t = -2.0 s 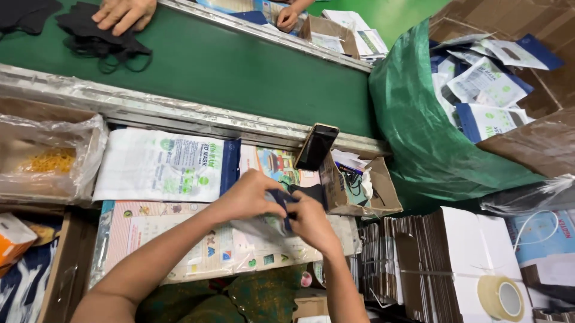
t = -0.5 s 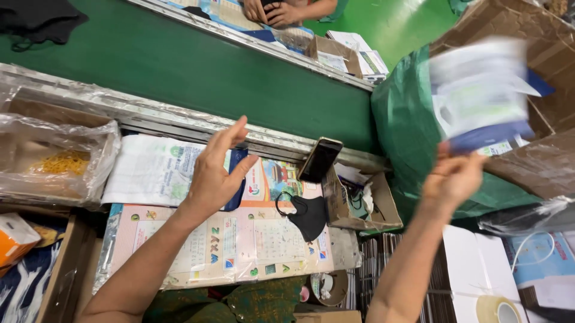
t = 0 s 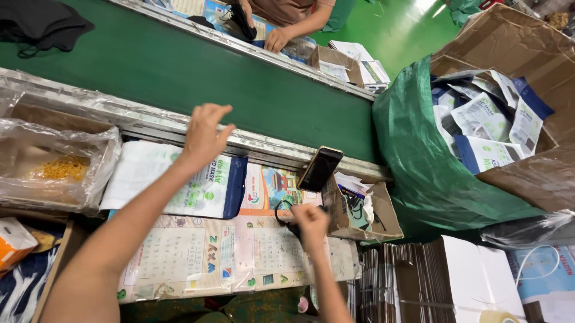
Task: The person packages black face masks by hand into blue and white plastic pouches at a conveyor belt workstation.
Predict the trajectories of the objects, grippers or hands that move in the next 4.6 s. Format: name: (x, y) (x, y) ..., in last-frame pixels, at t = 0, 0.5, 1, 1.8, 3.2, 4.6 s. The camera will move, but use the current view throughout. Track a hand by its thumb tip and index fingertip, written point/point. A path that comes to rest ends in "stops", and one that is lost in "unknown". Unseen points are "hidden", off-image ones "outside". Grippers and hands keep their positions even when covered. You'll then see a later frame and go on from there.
stack of black face masks: (43, 24) (43, 24) (43, 24) (43, 24) (228, 127) (275, 252)
left hand: (233, 128)/(230, 109) (192, 86)/(182, 66) (192, 90)/(181, 69) (193, 93)/(184, 72) (221, 143)/(224, 133) (267, 260)/(273, 228)
right hand: (297, 207)/(296, 212) (256, 217)/(264, 232) (257, 217)/(265, 231) (252, 218)/(257, 235) (282, 173)/(300, 142) (280, 255)/(301, 225)

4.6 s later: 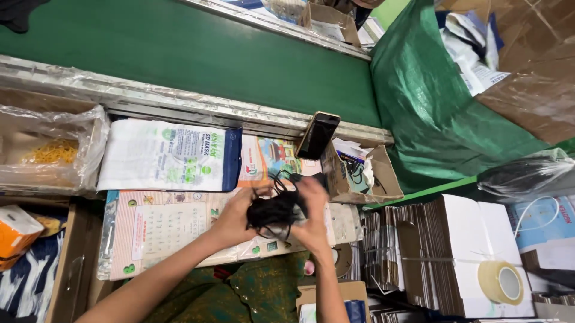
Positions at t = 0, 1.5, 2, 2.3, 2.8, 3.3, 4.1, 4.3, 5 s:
stack of black face masks: (272, 210) (291, 191) (288, 190) (283, 188) (273, 182) (298, 187) hidden hidden hidden
blue and white mask pouch: (171, 157) (171, 157) (171, 157) (162, 156) (231, 162) (262, 207) (286, 205) (292, 213) (287, 178)
left hand: (268, 222)/(271, 192) (259, 164)/(258, 151) (235, 147)/(222, 137) (228, 151)/(225, 153) (266, 176)/(269, 143) (285, 203)/(289, 177) (295, 202)/(298, 195) (305, 202)/(300, 200) (211, 82)/(185, 28)
right hand: (281, 217)/(299, 187) (275, 207)/(283, 192) (277, 202)/(286, 189) (275, 200)/(281, 187) (284, 192)/(286, 176) (286, 208)/(290, 202) (307, 202)/(311, 199) (313, 202)/(318, 210) (294, 187)/(320, 164)

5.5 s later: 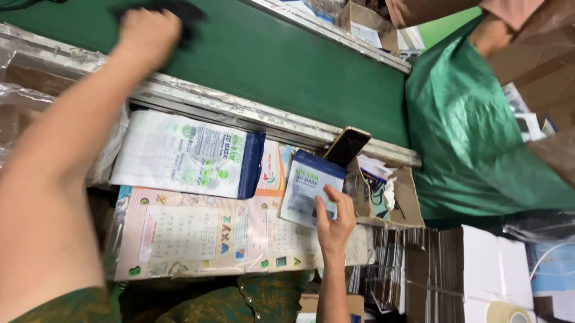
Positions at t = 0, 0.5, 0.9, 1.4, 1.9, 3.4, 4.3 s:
stack of black face masks: (171, 20) (299, 225) (305, 233) (310, 243) (304, 255) (321, 247) (312, 231)
left hand: (165, 36)/(162, 25) (276, 255)/(298, 194) (280, 252)/(283, 200) (281, 249)/(287, 211) (281, 250)/(285, 242) (259, 227)/(267, 209) (269, 180)/(266, 173)
right hand: (317, 198)/(329, 185) (298, 231)/(304, 218) (279, 256)/(300, 231) (307, 253)/(318, 234) (315, 248)/(308, 234) (327, 237)/(334, 226) (288, 237)/(297, 229)

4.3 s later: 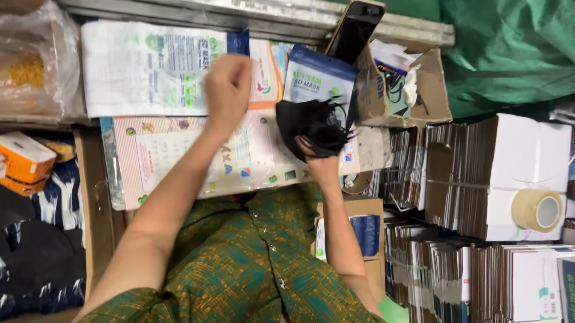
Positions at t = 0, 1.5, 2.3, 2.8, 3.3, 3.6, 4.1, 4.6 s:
blue and white mask pouch: (164, 70) (277, 151) (313, 161) (318, 110) (316, 97) (318, 91) stops
stack of black face masks: hidden outside hidden hidden outside outside (327, 148) (300, 130)
left hand: (258, 78)/(254, 69) (318, 164)/(338, 112) (318, 157)/(318, 148) (295, 74)/(299, 82) outside outside (243, 81)/(245, 48) (285, 160)/(279, 131)
right hand: (294, 142)/(304, 132) (318, 160)/(315, 146) (323, 160)/(335, 151) (323, 140)/(380, 97) (322, 108)/(365, 78) (327, 105)/(353, 80) (345, 141)/(345, 108) (304, 146)/(326, 124)

